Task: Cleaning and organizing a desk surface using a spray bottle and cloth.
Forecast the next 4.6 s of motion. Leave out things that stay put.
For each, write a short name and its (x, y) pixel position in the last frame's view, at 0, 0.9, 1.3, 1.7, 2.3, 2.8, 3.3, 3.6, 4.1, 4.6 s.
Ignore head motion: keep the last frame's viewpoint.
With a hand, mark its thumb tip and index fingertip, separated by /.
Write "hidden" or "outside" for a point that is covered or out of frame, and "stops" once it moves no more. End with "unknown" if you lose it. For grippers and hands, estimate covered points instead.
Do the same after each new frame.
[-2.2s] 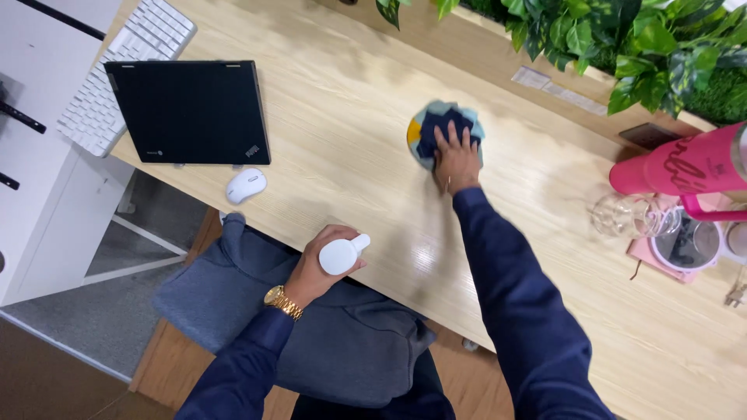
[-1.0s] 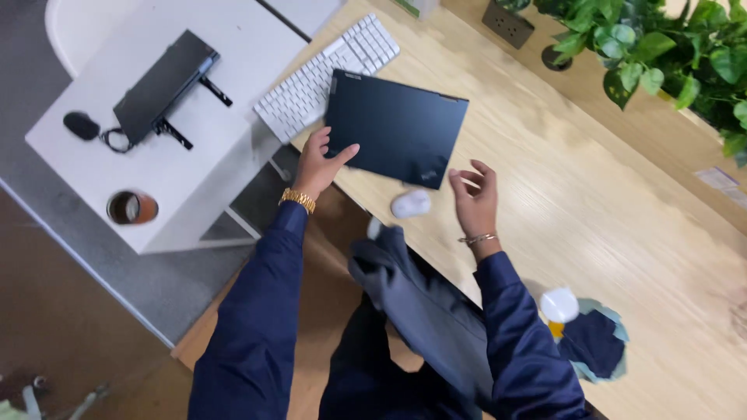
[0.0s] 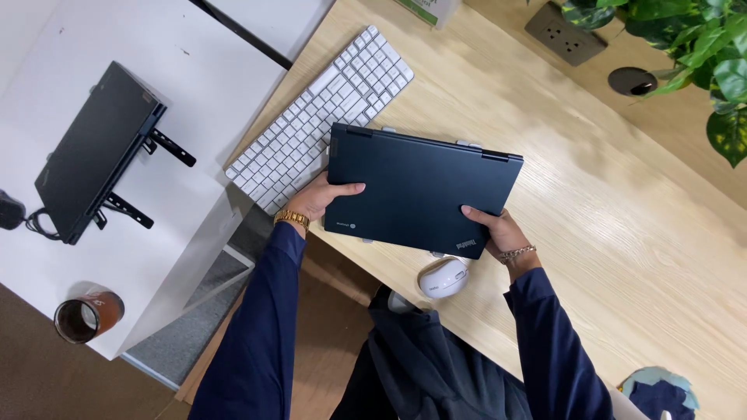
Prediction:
dark blue ThinkPad laptop with silver stand: (420, 190) (601, 213) (705, 271) (673, 278) (663, 279) (656, 276) stops
white wireless mouse: (444, 278) (444, 278) (444, 278) (444, 278) (444, 278) (444, 278) (438, 269) (437, 261) (556, 333) outside
left hand: (362, 190)/(361, 173) (528, 197)/(528, 176) (656, 246)/(649, 227) (637, 257)/(623, 240) (622, 255)/(606, 235) (551, 260)/(554, 239) (437, 295)/(419, 249) (435, 276)/(426, 251) (564, 380)/(541, 339) outside
right hand: (465, 208)/(464, 197) (671, 265)/(660, 241) outside/(744, 300) (718, 319)/(699, 305) (711, 321)/(689, 308) outside (573, 416)/(576, 397) (480, 406)/(476, 385) (554, 367)/(569, 334) outside

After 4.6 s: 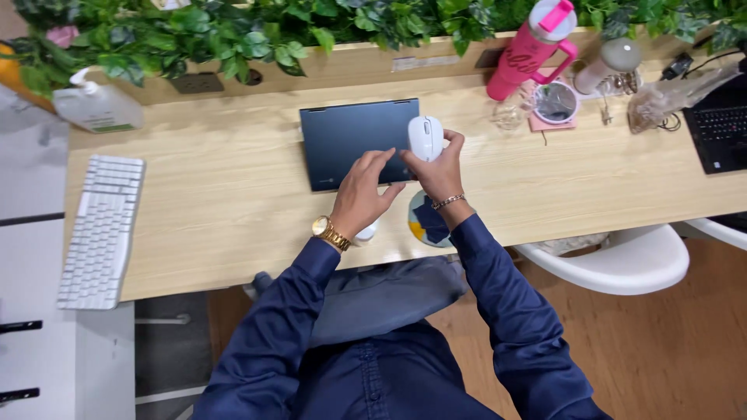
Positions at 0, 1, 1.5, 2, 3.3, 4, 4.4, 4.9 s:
round blue patchwork cloth: (430, 219) (430, 219) (432, 220) (393, 226) (239, 248) (230, 235) stops
white-topped clear spray bottle: (365, 231) (365, 231) (352, 229) (278, 227) (115, 278) stops
white wireless mouse: (425, 138) (456, 168) (443, 169) stops
white keyboard: (102, 231) (102, 231) (102, 231) (102, 231) (102, 231) (94, 232) (110, 238) (84, 196)
left hand: (403, 186)/(392, 149) (446, 215)/(445, 201) (370, 241)/(336, 200) (280, 238)/(263, 221) (150, 323)/(118, 302) (60, 298)/(66, 304) (67, 302)/(71, 305) outside/(7, 250)
right hand: (402, 151)/(433, 136) (443, 178)/(475, 163) (426, 225)/(447, 195) (403, 212)/(405, 206) (232, 222)/(238, 204) (125, 170)/(120, 151) (141, 171)/(145, 157) (160, 146)/(159, 144)

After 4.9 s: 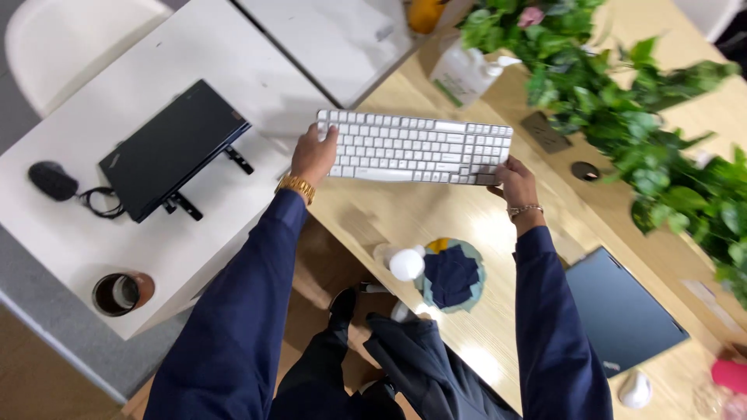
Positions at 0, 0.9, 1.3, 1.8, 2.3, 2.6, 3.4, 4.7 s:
round blue patchwork cloth: (451, 275) (451, 275) (451, 275) (451, 275) (451, 275) (459, 290) (450, 304) (467, 293)
white-topped clear spray bottle: (400, 261) (400, 261) (400, 261) (400, 261) (400, 261) (400, 261) (398, 261) (358, 238)
white keyboard: (413, 148) (576, 318) (541, 349) (540, 349) (553, 373) (560, 374) stops
left hand: (334, 126)/(321, 127) (542, 265)/(516, 256) (510, 293)/(491, 287) (506, 297)/(490, 283) (534, 331)/(531, 313) (520, 343)/(517, 329) (410, 281)/(415, 234) (382, 235)/(371, 224)
right hand: (498, 167)/(493, 159) (659, 390)/(655, 377) (614, 417)/(608, 408) outside/(608, 411) (629, 408)/(633, 390) (582, 387)/(584, 362) (388, 341)/(394, 321) (439, 303)/(467, 289)

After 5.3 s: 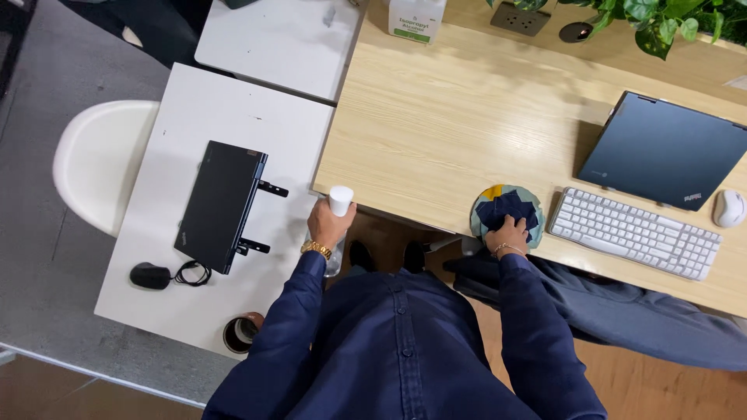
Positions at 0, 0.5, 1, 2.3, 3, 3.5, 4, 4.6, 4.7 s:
round blue patchwork cloth: (507, 217) (492, 222) (495, 224) (509, 76) (465, 190) (528, 75) (398, 128) (449, 152) (440, 126)
white-topped clear spray bottle: (337, 217) (375, 218) (388, 210) (378, 157) (421, 147) (380, 155) (345, 160) (326, 196) (321, 202)
left hand: (356, 205)/(340, 205) (390, 209)/(379, 204) (405, 203)/(392, 198) (405, 137)/(386, 133) (449, 131)/(432, 123) (407, 135)/(389, 129) (368, 138)/(350, 137) (344, 176)/(328, 175) (338, 182)/(321, 180)
right hand: (492, 232)/(508, 213) (482, 234)/(495, 218) (479, 238)/(495, 221) (487, 89)/(507, 66) (441, 210)/(453, 188) (504, 83)/(526, 62) (379, 156)/(383, 128) (433, 169)/(442, 145) (423, 138)/(437, 116)

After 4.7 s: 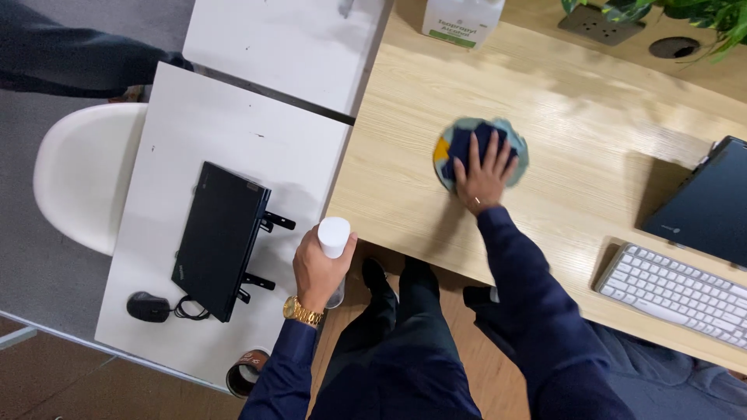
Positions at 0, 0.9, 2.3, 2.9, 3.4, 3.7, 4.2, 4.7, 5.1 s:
round blue patchwork cloth: (480, 155) (521, 254) (582, 61) (449, 114) (375, 117) (459, 182) (472, 114) (536, 262) (573, 269)
white-topped clear spray bottle: (334, 249) (395, 225) (390, 171) (392, 115) (352, 147) (369, 159) (392, 175) (444, 199) (451, 192)
left hand: (355, 235)/(335, 229) (419, 216)/(400, 203) (412, 166)/(398, 150) (415, 106)/(397, 95) (376, 138)/(358, 125) (393, 153)/(378, 137) (420, 173)/(403, 137) (473, 210)/(465, 171) (478, 215)/(467, 172)
right hand: (455, 160)/(474, 135) (486, 249)/(515, 232) (537, 74)/(569, 46) (413, 155)/(413, 123) (354, 165)/(342, 136) (433, 221)/(426, 191) (429, 136)/(439, 104) (489, 251)/(511, 228) (507, 258)/(530, 242)

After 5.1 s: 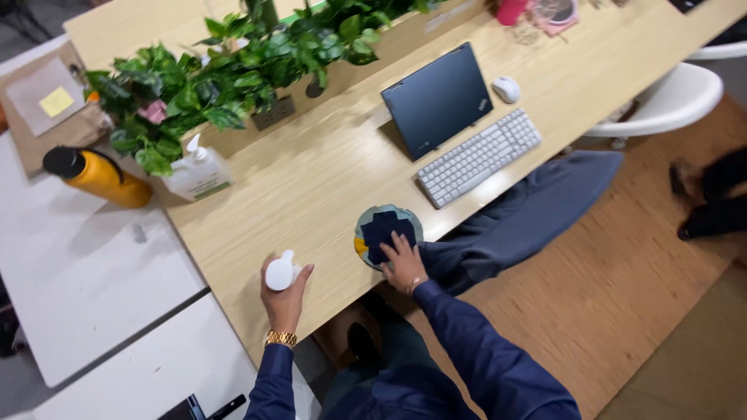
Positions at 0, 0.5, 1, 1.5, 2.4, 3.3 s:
round blue patchwork cloth: (388, 237) (406, 253) stops
white-topped clear spray bottle: (280, 274) (295, 279) stops
left hand: (310, 268)/(280, 255) (358, 356)/(348, 360) (500, 221)/(493, 187) (503, 244)/(482, 207) (497, 248)/(474, 211) (496, 244)/(472, 209)
right hand: (383, 266)/(382, 243) (426, 361)/(420, 357) (514, 223)/(529, 203) (499, 247)/(524, 214) stops

